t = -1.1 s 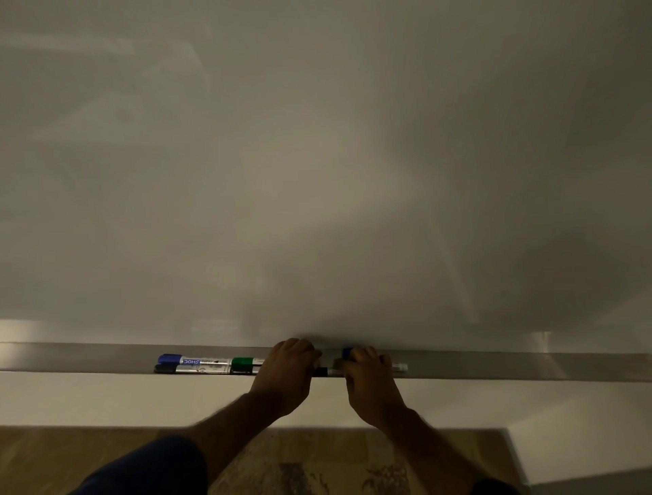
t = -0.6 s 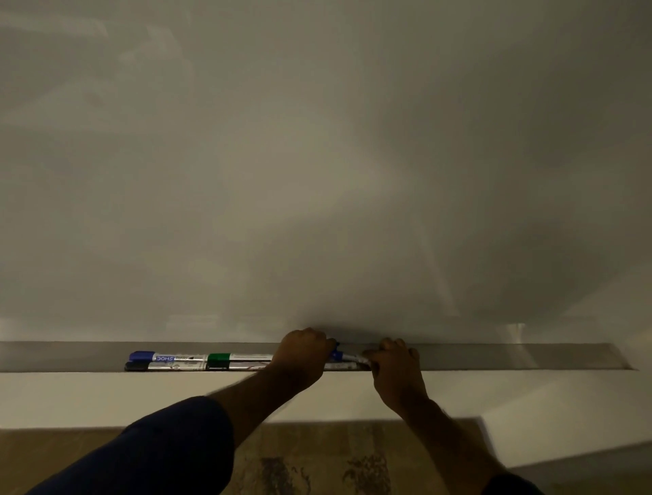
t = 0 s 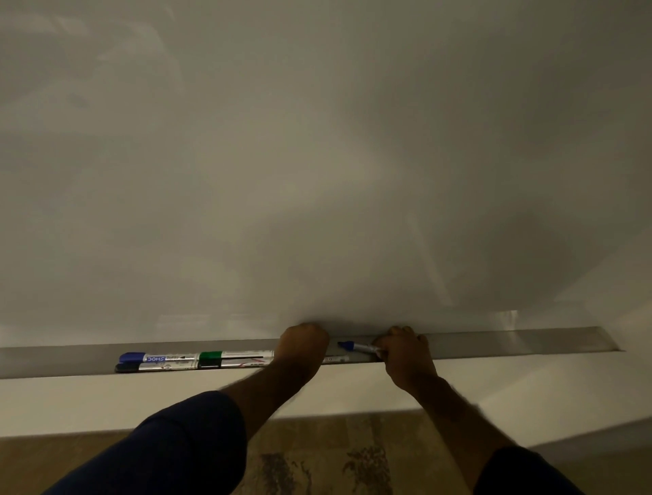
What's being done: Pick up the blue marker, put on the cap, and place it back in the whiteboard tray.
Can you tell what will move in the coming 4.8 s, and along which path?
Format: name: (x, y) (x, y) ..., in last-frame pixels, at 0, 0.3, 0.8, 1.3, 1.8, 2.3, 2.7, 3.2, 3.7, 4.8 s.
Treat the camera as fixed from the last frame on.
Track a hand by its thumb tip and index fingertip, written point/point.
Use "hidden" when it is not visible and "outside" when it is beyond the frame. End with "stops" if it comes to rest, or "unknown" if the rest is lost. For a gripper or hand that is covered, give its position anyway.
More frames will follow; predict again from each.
blue whiteboard marker: (370, 350) (374, 347) (365, 298) (347, 158) outside outside outside (304, 29) (329, 216) (318, 350)
blue marker cap: hidden (322, 339) (299, 285) (155, 163) hidden outside outside (193, 18) (282, 216) (293, 351)
left hand: (312, 342)/(314, 343) (319, 341)/(312, 343) (304, 290)/(299, 280) (200, 191)/(192, 150) outside outside (172, 5)/outside (223, 73)/(240, 50) (274, 216)/(288, 200) (280, 355)/(295, 347)
right hand: (384, 346)/(374, 344) (388, 346)/(378, 340) (375, 298)/(369, 291) (380, 167)/(358, 146) outside outside outside (338, 57)/(317, 45) (355, 217)/(340, 204) (331, 347)/(324, 345)

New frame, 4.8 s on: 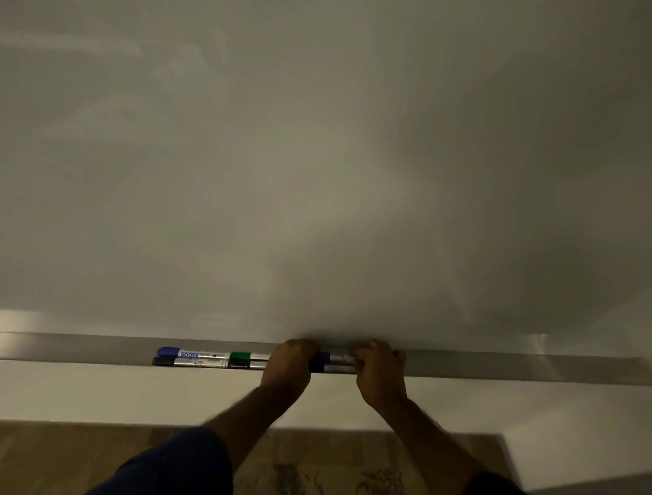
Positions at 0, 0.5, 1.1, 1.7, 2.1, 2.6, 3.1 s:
left hand: (307, 360)/(321, 353) (296, 359)/(311, 353) (281, 358)/(293, 337) (249, 278)/(261, 256) (279, 347)/(299, 318) (297, 369)/(314, 348) (300, 366)/(316, 341)
right hand: (357, 357)/(349, 354) (353, 362)/(340, 352) (339, 350)/(338, 333) (341, 280)/(338, 260) (359, 342)/(349, 321) (363, 364)/(346, 348) (365, 365)/(349, 356)

